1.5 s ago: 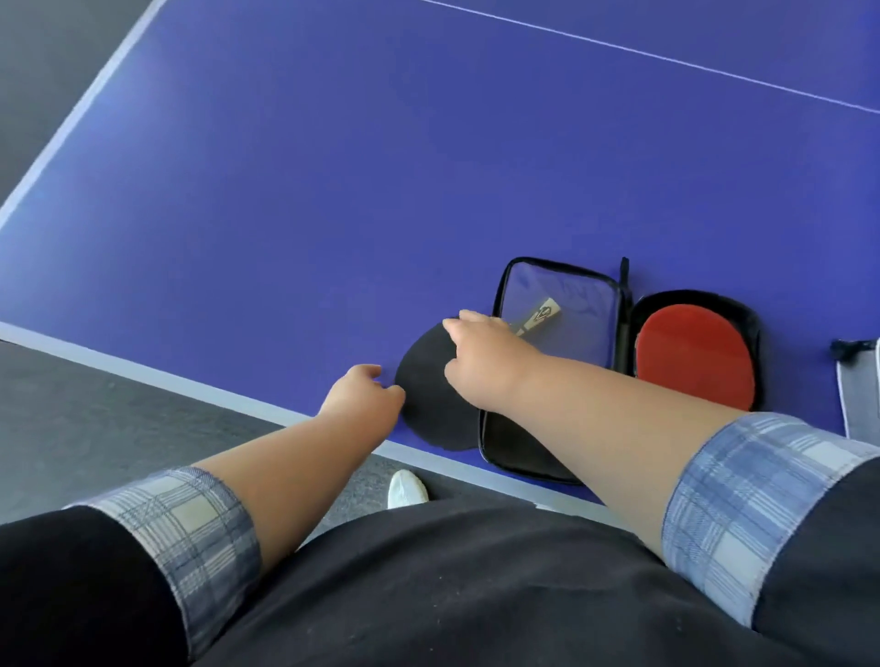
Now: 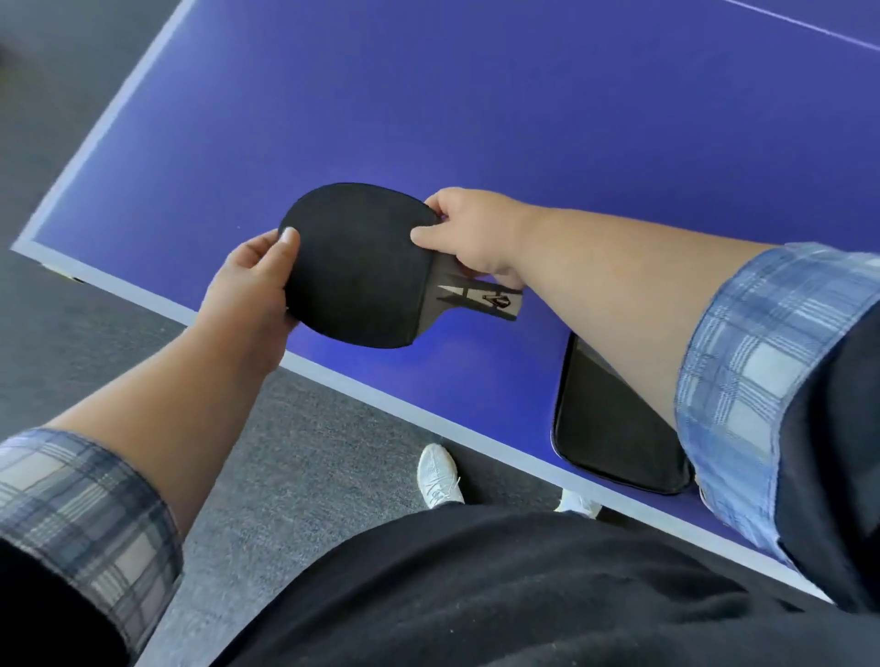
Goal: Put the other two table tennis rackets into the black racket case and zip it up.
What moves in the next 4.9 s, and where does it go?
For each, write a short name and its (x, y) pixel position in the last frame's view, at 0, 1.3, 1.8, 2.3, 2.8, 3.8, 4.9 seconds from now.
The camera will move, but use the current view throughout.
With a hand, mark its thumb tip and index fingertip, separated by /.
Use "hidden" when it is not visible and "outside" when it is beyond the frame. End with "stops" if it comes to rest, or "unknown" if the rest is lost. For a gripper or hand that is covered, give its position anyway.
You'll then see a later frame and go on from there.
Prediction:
black table tennis racket: (378, 270) (833, 395) (820, 399) (830, 406) (830, 406) hidden hidden
black racket case with white logo: (619, 419) (619, 419) (619, 419) (635, 377) (715, 386) (715, 399) (699, 377)
left hand: (292, 231)/(297, 235) (763, 363)/(766, 358) (758, 373)/(750, 358) (603, 366)/(563, 321) (683, 352)/(674, 357) (848, 447)/outside (839, 420)/(863, 376)
right hand: (411, 232)/(415, 231) (879, 441)/(875, 406) (866, 443)/(855, 418) (748, 396)/(785, 345) (649, 384)/(691, 324) outside outside/(873, 431)

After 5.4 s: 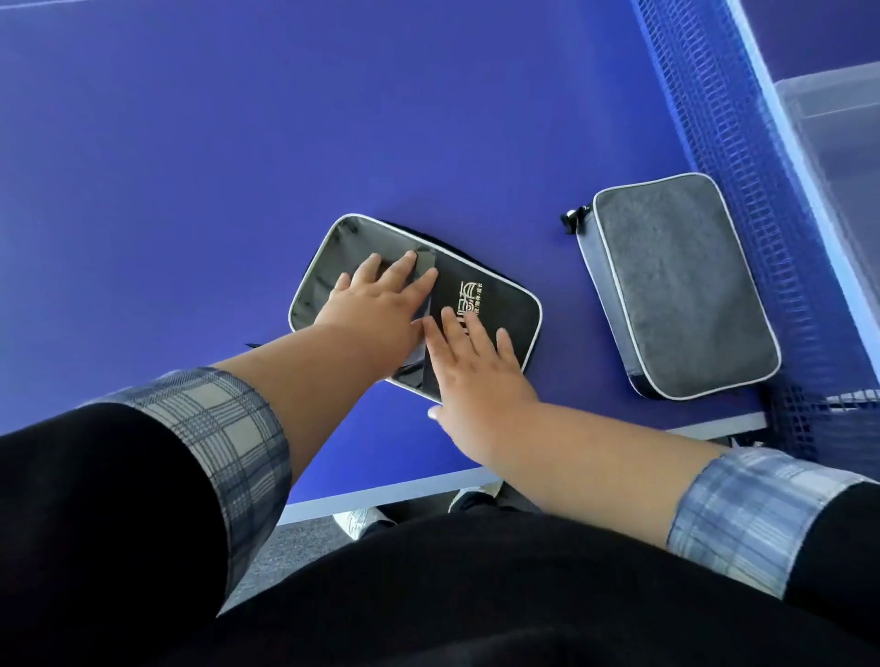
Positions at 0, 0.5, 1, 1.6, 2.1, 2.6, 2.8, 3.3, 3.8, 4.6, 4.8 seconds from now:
black racket case with white logo: (415, 309) (383, 299) (389, 295) (383, 298) stops
left hand: (430, 315)/(430, 261) (389, 324)/(368, 266) (431, 290)/(433, 247) (418, 296)/(430, 260) (420, 298)/(434, 267) (421, 300)/(434, 267) (407, 300)/(415, 245) (394, 196)/(409, 191) (444, 216)/(460, 225) (378, 210)/(384, 215) (339, 215)/(354, 220)
right hand: (426, 408)/(435, 319) (447, 361)/(425, 279) (480, 349)/(509, 353) (516, 329)/(533, 344) (510, 225)/(523, 228) (479, 197)/(467, 189) (450, 262)/(465, 211) (374, 320)/(382, 258) (353, 337)/(360, 262) stops

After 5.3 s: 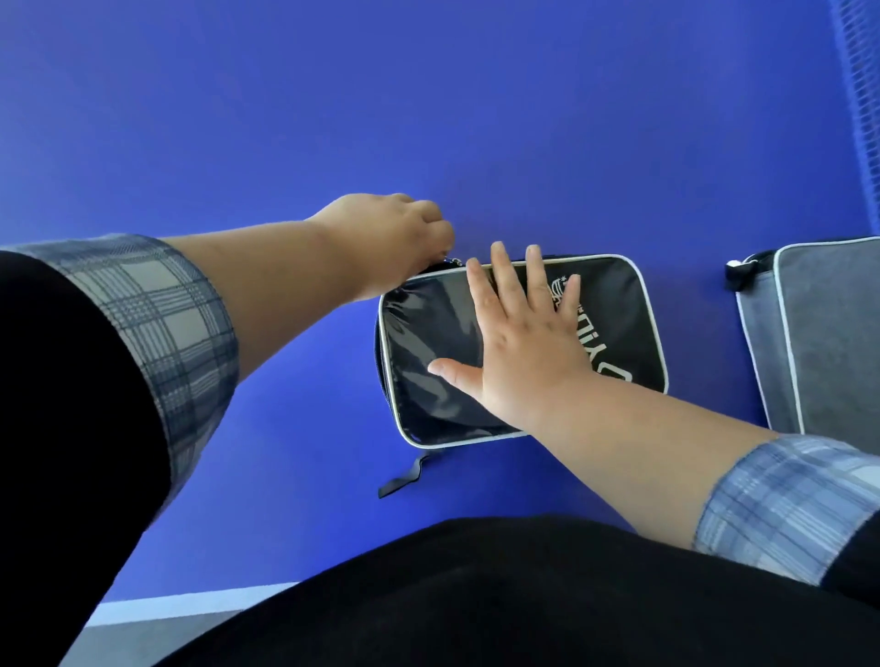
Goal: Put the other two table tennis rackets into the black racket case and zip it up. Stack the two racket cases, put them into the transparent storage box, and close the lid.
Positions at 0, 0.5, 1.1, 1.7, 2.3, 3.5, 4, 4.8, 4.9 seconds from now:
black racket case with white logo: (520, 351) (515, 352) (518, 352) (517, 348) (521, 345) (657, 382) outside (852, 375) (848, 374)
gray racket case with white piping: (822, 344) (822, 344) (822, 344) (822, 344) (822, 344) (822, 344) (797, 370) (757, 413) (753, 412)
left hand: (438, 247)/(439, 242) (440, 257)/(468, 260) (369, 283)/(378, 280) (347, 331)/(341, 337) (432, 463)/(422, 468) (520, 370)/(521, 315) outside (872, 239)/(813, 231) (871, 239)/(811, 230)
right hand: (429, 356)/(475, 261) (430, 361)/(479, 268) (429, 355)/(478, 262) (429, 355)/(470, 258) (428, 356)/(457, 260) (759, 447)/(793, 435) outside outside/(833, 462) outside/(839, 457)

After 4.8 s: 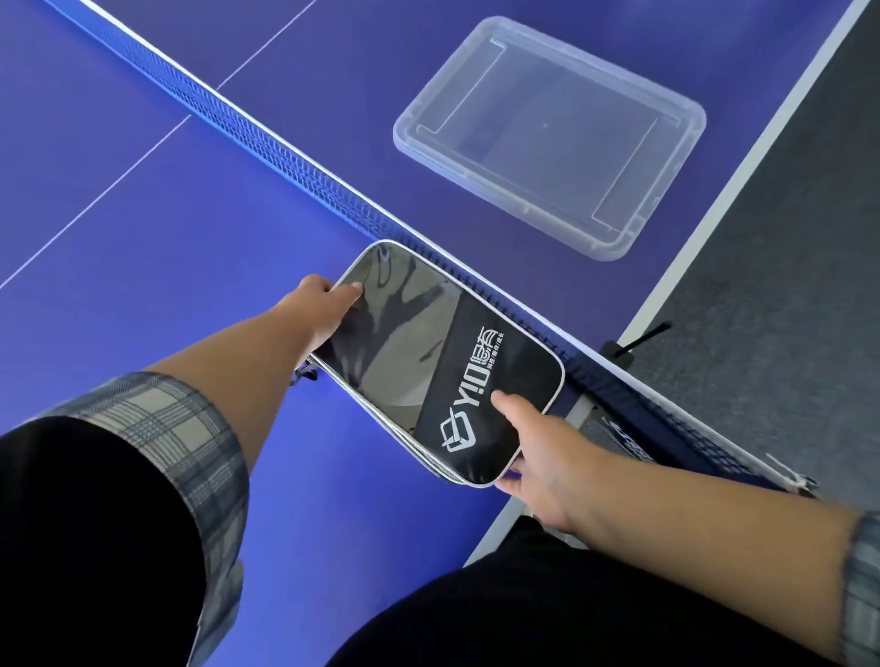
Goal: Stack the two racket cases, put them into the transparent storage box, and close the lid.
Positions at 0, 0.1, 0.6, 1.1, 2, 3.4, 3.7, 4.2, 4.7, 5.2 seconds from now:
black racket case with white logo: (437, 362) (436, 363) (346, 393) (495, 617) hidden outside outside outside outside outside
gray racket case with white piping: (410, 446) (409, 446) (341, 501) outside hidden outside outside outside outside outside
left hand: (353, 281)/(336, 296) (354, 281)/(336, 294) (218, 344)/(242, 371) (201, 490)/(269, 472) unknown
right hand: (485, 396)/(501, 414) (488, 386)/(500, 407) (441, 384)/(463, 365) (850, 613)/(743, 574) unknown

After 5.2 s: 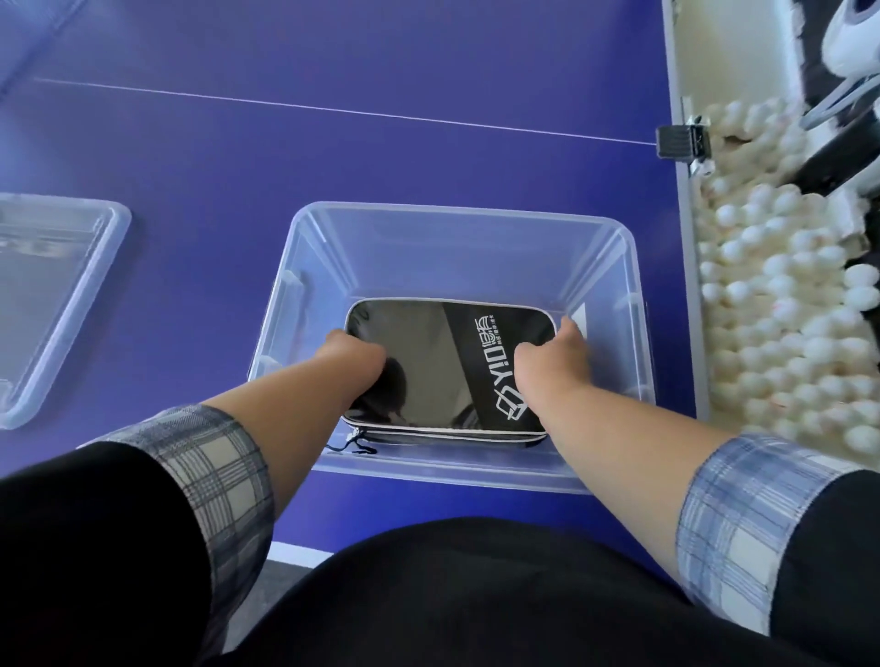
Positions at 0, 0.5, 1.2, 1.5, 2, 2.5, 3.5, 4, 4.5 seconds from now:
transparent storage box lid: (48, 303) (48, 303) (48, 303) (40, 298) (50, 276) (155, 219) (435, 323) (453, 324) (441, 315)
left hand: (366, 355)/(351, 349) (127, 304)/(114, 246) outside outside outside outside (419, 554)/(439, 522) (533, 564)/(534, 517) (621, 516)/(619, 470)
right hand: (533, 348)/(566, 317) (258, 226)/(293, 165) outside (18, 362)/(55, 356) (61, 296)/(89, 283) (184, 277)/(173, 273) (584, 279)/(587, 257) (577, 311)/(612, 269) (599, 331)/(627, 294)

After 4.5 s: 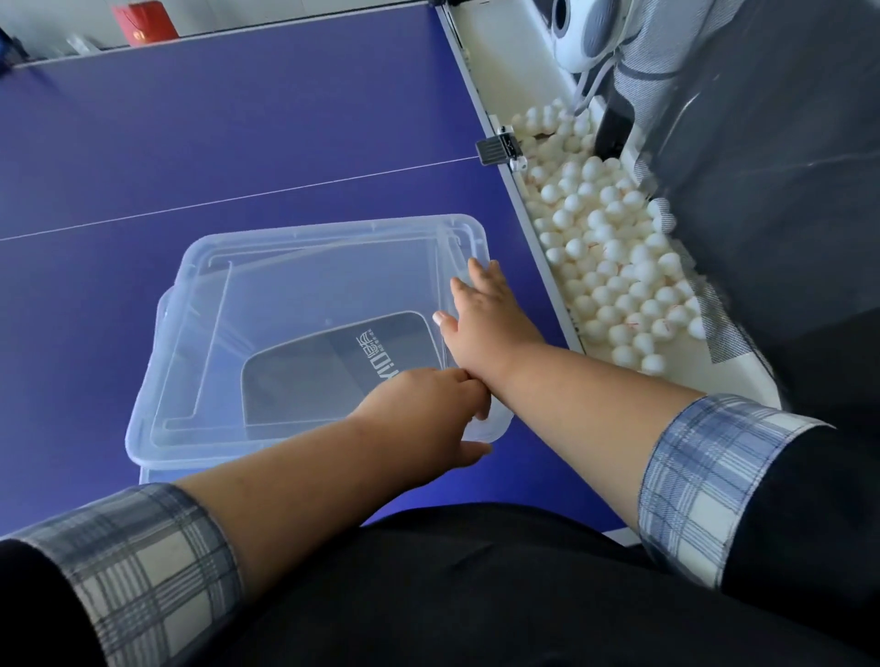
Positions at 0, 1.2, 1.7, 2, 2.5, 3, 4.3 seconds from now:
transparent storage box lid: (323, 344) (328, 353) (343, 347) (327, 355) (329, 352) (320, 360) (341, 360)
left hand: (490, 445)/(481, 410) (438, 304)/(434, 270) (453, 305)/(450, 268) (434, 317)/(435, 279) (450, 333)/(475, 264) (466, 343)/(482, 296) (182, 391)/(143, 345)
right hand: (440, 308)/(457, 273) (450, 302)/(455, 248) (468, 284)/(483, 244) (450, 298)/(471, 264) (453, 329)/(467, 316) (454, 339)/(469, 294) (202, 369)/(220, 316)

